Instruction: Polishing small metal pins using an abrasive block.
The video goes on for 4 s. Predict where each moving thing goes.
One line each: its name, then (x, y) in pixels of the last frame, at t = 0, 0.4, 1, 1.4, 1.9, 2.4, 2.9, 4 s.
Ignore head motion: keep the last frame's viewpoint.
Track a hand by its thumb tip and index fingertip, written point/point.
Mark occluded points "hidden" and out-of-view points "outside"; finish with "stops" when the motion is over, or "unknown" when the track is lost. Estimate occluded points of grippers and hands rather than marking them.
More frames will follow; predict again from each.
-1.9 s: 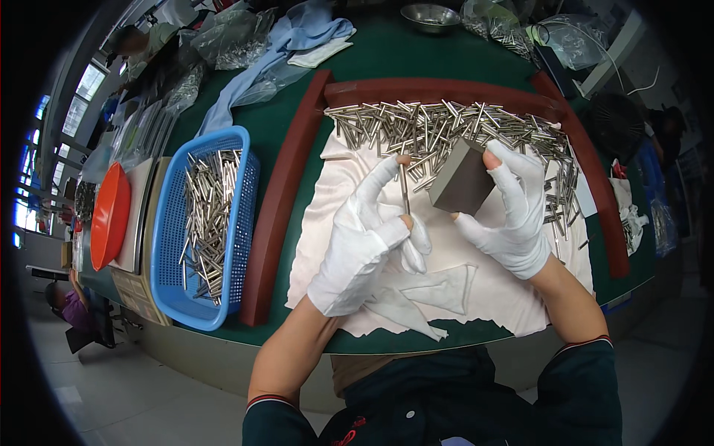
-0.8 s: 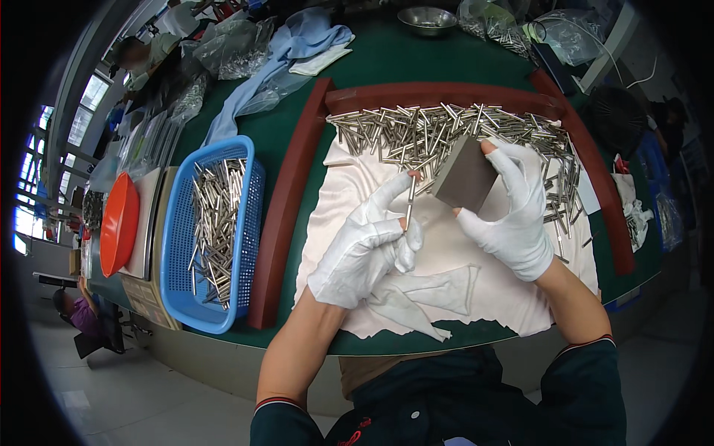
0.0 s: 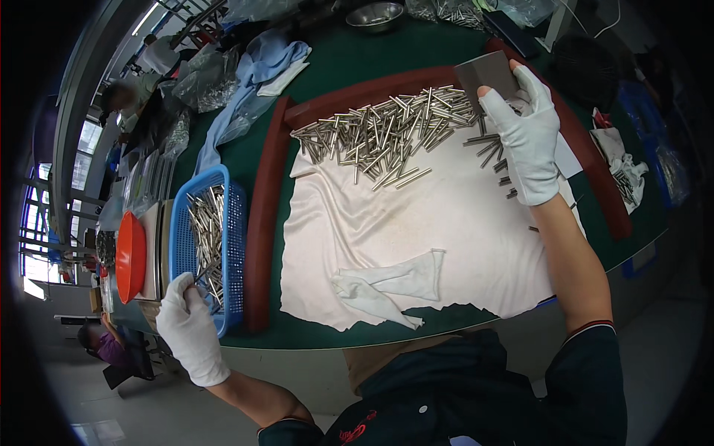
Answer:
gray abrasive block: (486, 80) (490, 73) (489, 74) (483, 76) (463, 95) (440, 134) (441, 134) (435, 136)
small metal pin: hidden hidden hidden hidden (341, 182) (320, 194) (331, 195) (331, 198)
left hand: (188, 289)/(188, 277) (188, 271)/(181, 256) (422, 146)/(420, 144) (424, 144)/(416, 141) (331, 188)/(340, 183) (312, 200)/(321, 172) (328, 209)/(334, 175) (329, 210)/(335, 177)
right hand: (469, 95)/(502, 67) (482, 79)/(510, 67) (479, 80)/(507, 69) (473, 83)/(501, 70) (456, 107)/(479, 80) (439, 153)/(453, 108) (438, 153)/(452, 109) (435, 155)/(447, 112)

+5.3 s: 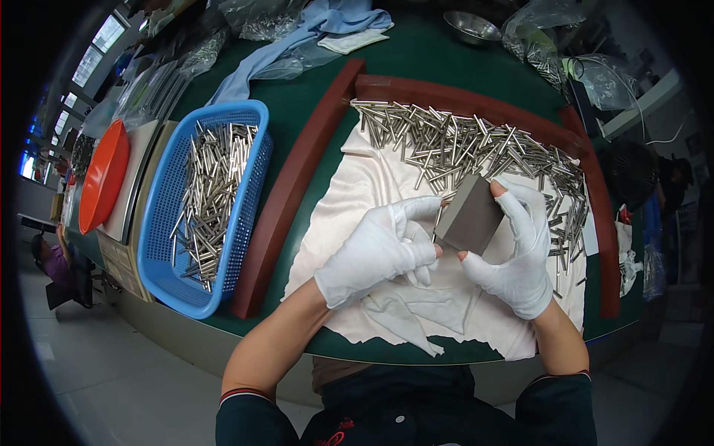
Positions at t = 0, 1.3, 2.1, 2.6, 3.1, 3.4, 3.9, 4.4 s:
left hand: (436, 255)/(433, 210) (451, 261)/(452, 207) (454, 265)/(455, 225) (455, 268)/(455, 224) (448, 263)/(453, 223) (454, 263)/(455, 236) (455, 257)/(457, 229) (455, 266)/(458, 217)
right hand: (468, 251)/(492, 182) (476, 251)/(510, 178) (468, 256)/(507, 183) (463, 255)/(508, 181) (465, 254)/(506, 181) (467, 254)/(507, 182) (469, 254)/(509, 183) (469, 256)/(510, 188)

